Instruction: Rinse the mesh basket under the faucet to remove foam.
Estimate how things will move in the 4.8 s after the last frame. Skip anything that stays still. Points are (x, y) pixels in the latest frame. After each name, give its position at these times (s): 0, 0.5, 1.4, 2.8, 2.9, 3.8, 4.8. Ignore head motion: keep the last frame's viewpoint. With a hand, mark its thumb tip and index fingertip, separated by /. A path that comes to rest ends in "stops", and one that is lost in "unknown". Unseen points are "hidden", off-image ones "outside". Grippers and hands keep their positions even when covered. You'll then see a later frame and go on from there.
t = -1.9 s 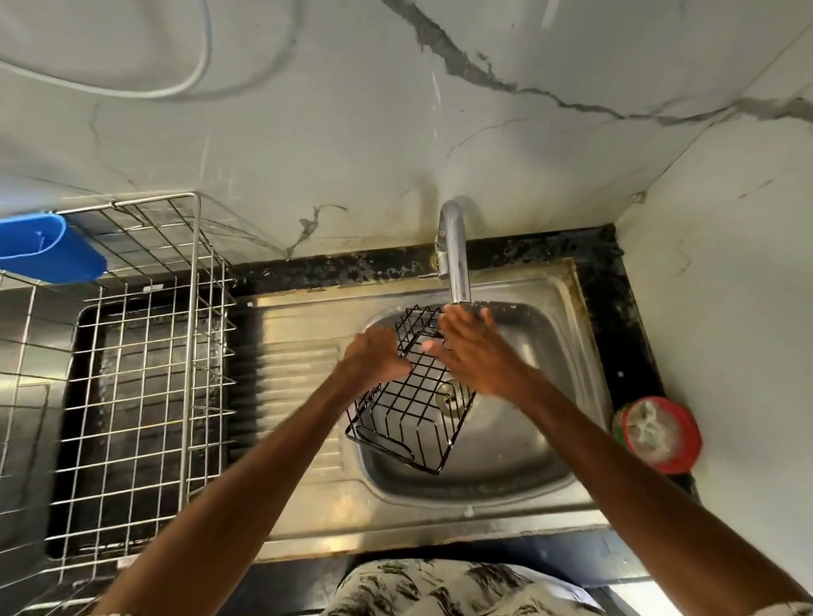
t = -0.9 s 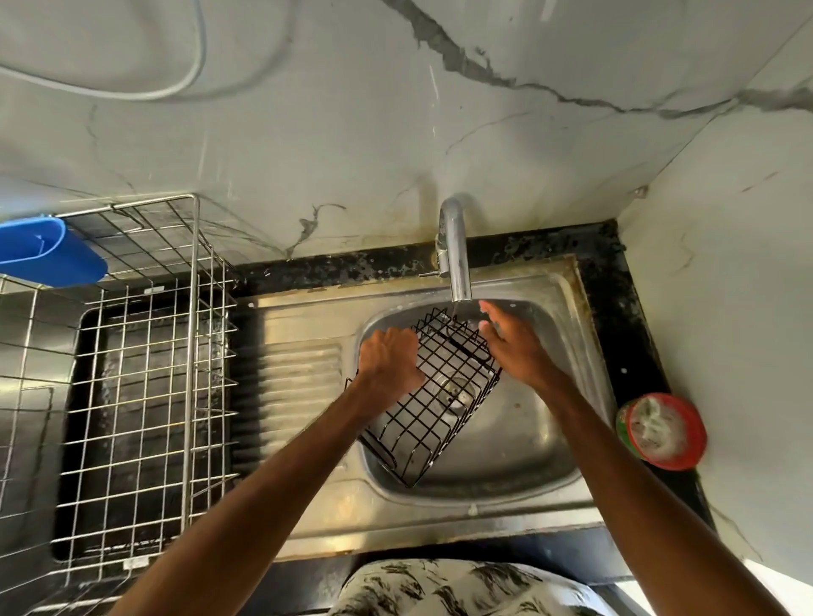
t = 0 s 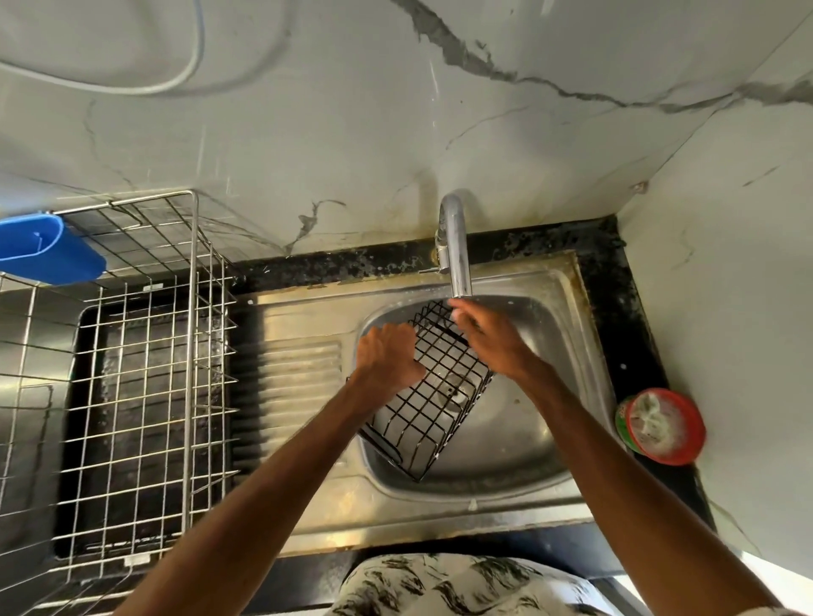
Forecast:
black wire mesh basket: (426, 387) (424, 372) (478, 352) (488, 333) (483, 330) (449, 346) (435, 335)
left hand: (415, 363)/(403, 349) (404, 353)/(383, 335) (415, 347)/(405, 354) (453, 307)/(443, 326) (450, 301)/(437, 321) (440, 309)/(426, 323) (417, 304)/(406, 312)
right hand: (456, 313)/(449, 304) (484, 330)/(493, 312) (511, 337)/(523, 320) (453, 317)/(455, 306) (441, 332)/(448, 306) (445, 320)/(447, 297) (466, 321)/(471, 296)

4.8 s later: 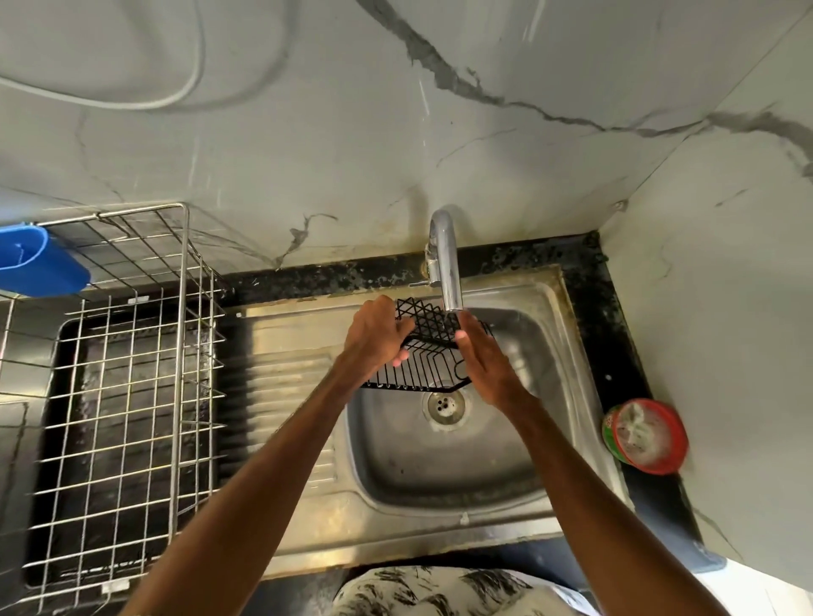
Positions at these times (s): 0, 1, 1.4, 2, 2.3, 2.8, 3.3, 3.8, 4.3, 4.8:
black wire mesh basket: (427, 348) (418, 348) (412, 355) (412, 351) (412, 362) (417, 361) (415, 362) (410, 364) (423, 351) (445, 338)
left hand: (410, 318)/(399, 326) (381, 328)/(376, 349) (376, 331)/(369, 344) (369, 330)/(367, 347) (371, 340)/(370, 355) (376, 337)/(371, 355) (370, 345)/(370, 366) (352, 361)/(361, 379) (358, 373)/(367, 385) (436, 321)/(425, 345)
right hand: (458, 334)/(461, 309) (406, 377)/(411, 330) (468, 351)/(480, 326) (411, 355)/(405, 317) (481, 330)/(472, 321) (409, 325)/(400, 307) (480, 311)/(472, 331) (461, 327)/(460, 334) (470, 325)/(477, 317) (440, 330)/(468, 314)

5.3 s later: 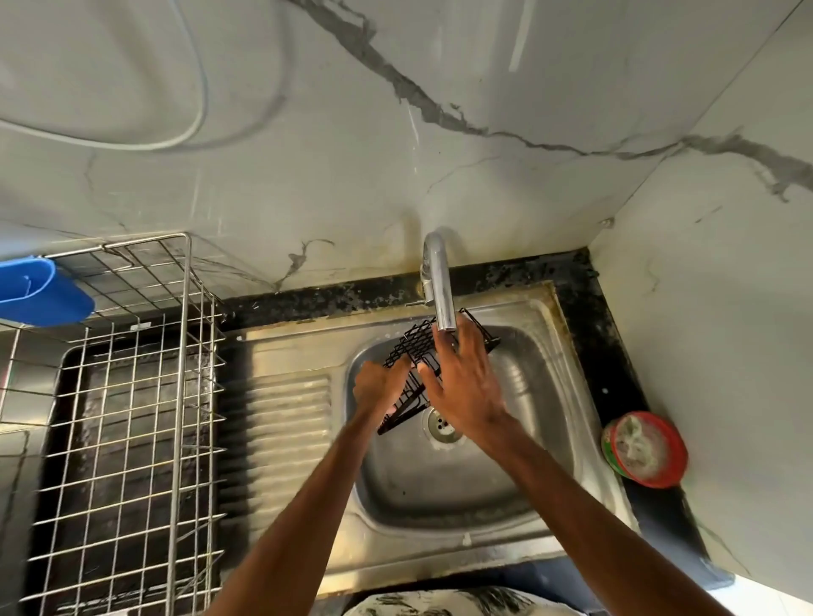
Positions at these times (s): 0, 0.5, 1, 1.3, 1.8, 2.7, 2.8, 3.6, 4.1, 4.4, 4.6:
black wire mesh basket: (429, 362) (416, 377) (415, 381) (419, 385) (420, 393) (416, 394) (417, 393) (419, 387) (429, 371) (434, 363) (433, 362)
left hand: (408, 353)/(402, 381) (394, 359)/(389, 384) (392, 361)/(391, 381) (401, 361)/(401, 386) (400, 366)/(399, 393) (398, 366)/(394, 397) (399, 367)/(393, 394) (401, 359)/(388, 374) (394, 355)/(387, 370) (401, 352)/(401, 354) (411, 358)/(407, 362)
right hand: (418, 364)/(438, 326) (428, 369)/(441, 326) (445, 360)/(447, 329) (425, 383)/(428, 343) (449, 345)/(448, 326) (454, 327)/(451, 332) (445, 325)/(446, 328) (445, 334)/(444, 316) (454, 355)/(457, 336) (443, 342)/(466, 328) (426, 344)/(463, 310)

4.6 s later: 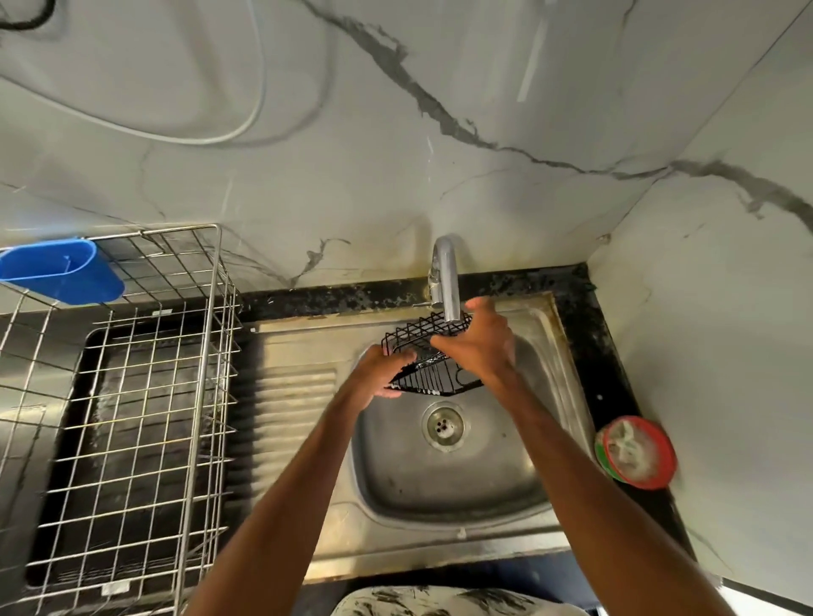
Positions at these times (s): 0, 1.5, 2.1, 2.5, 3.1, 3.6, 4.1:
black wire mesh basket: (437, 356) (419, 363) (410, 360) (414, 364) (408, 361) (409, 347) (430, 360)
left hand: (417, 352)/(413, 356) (379, 382)/(384, 391) (375, 383)/(379, 389) (365, 382)/(373, 386) (351, 394)/(365, 383) (357, 387)/(368, 376) (368, 322)/(384, 334)
right hand: (432, 337)/(468, 308) (425, 347)/(435, 321) (447, 357)/(466, 331) (474, 364)/(474, 345) (464, 346)/(460, 313) (468, 336)/(464, 330) (493, 404)/(488, 367)

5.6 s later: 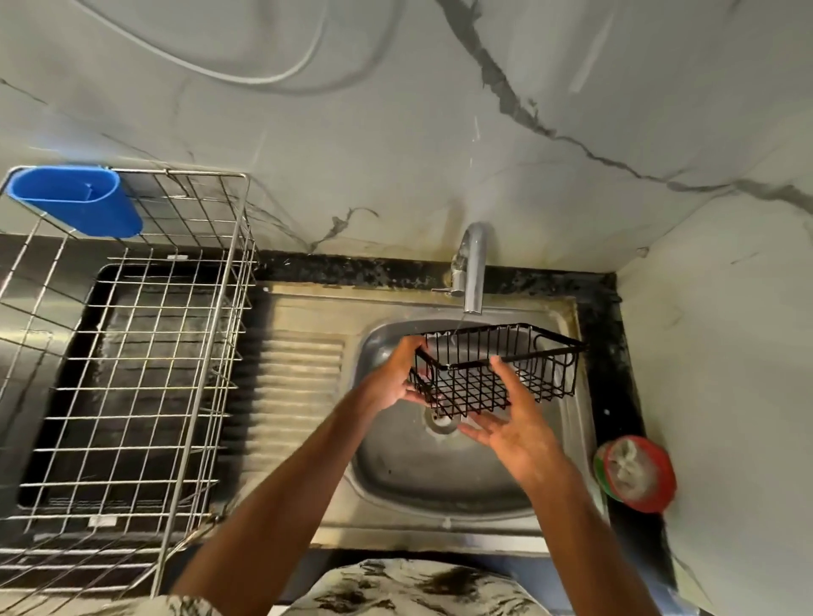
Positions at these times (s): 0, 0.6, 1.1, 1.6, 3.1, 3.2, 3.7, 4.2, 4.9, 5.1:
black wire mesh basket: (493, 368) (494, 383) (497, 384) (485, 382) (489, 367) (489, 371) (487, 373) (469, 371) (438, 376) (430, 368)
left hand: (424, 346)/(434, 360) (443, 341)/(448, 353) (444, 346)/(454, 357) (434, 339)/(441, 357) (430, 331)/(436, 341) (433, 334)/(438, 341) (431, 340)/(431, 348) (410, 321)/(422, 340) (434, 344)/(410, 351) (418, 323)/(404, 338)
right hand: (488, 373)/(488, 372) (445, 319)/(443, 326) (449, 324)/(446, 328) (459, 343)/(452, 336) (439, 329)/(429, 328) (443, 328)/(434, 330) (467, 354)/(458, 359) (462, 340)/(453, 310) (459, 346)/(456, 354) (459, 341)/(461, 356)

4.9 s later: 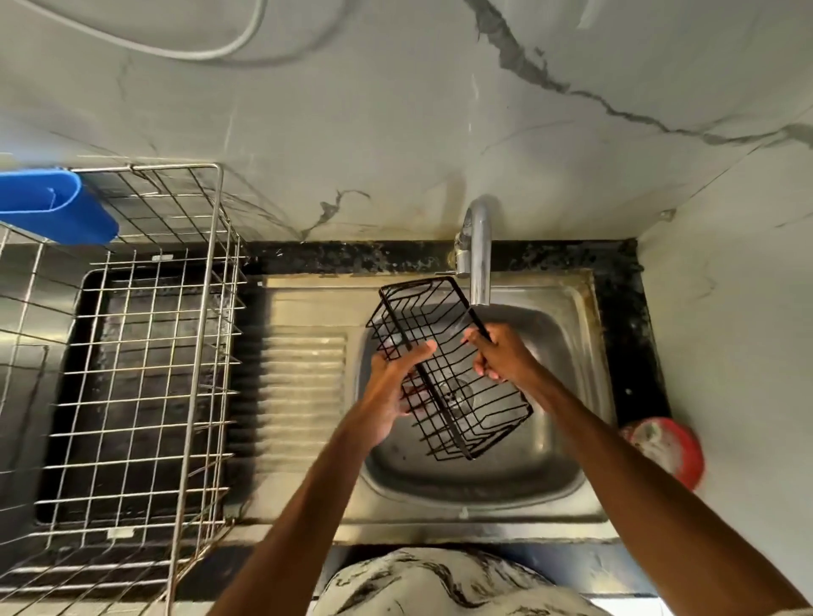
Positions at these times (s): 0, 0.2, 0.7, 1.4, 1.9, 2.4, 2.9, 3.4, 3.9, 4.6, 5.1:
black wire mesh basket: (447, 368) (437, 360) (425, 343) (445, 356) (433, 349) (430, 338) (418, 317) (399, 305) (399, 300) (401, 283) (410, 317)
left hand: (440, 342)/(415, 344) (421, 319)/(408, 330) (432, 316)/(383, 313) (441, 318)/(394, 326) (443, 319)/(388, 323) (442, 311)/(389, 318) (429, 315)/(377, 316) (415, 306)/(358, 304) (420, 309)/(365, 305) (434, 318)/(345, 315) (371, 286)/(343, 292)
right hand: (468, 333)/(465, 342) (467, 329)/(470, 344) (444, 365)/(442, 321) (464, 383)/(457, 339) (463, 392)/(450, 356) (445, 321)/(430, 281) (469, 364)/(450, 342) (498, 368)/(452, 342) (470, 308)/(458, 300) (454, 327)/(448, 323) (466, 330)/(457, 322)

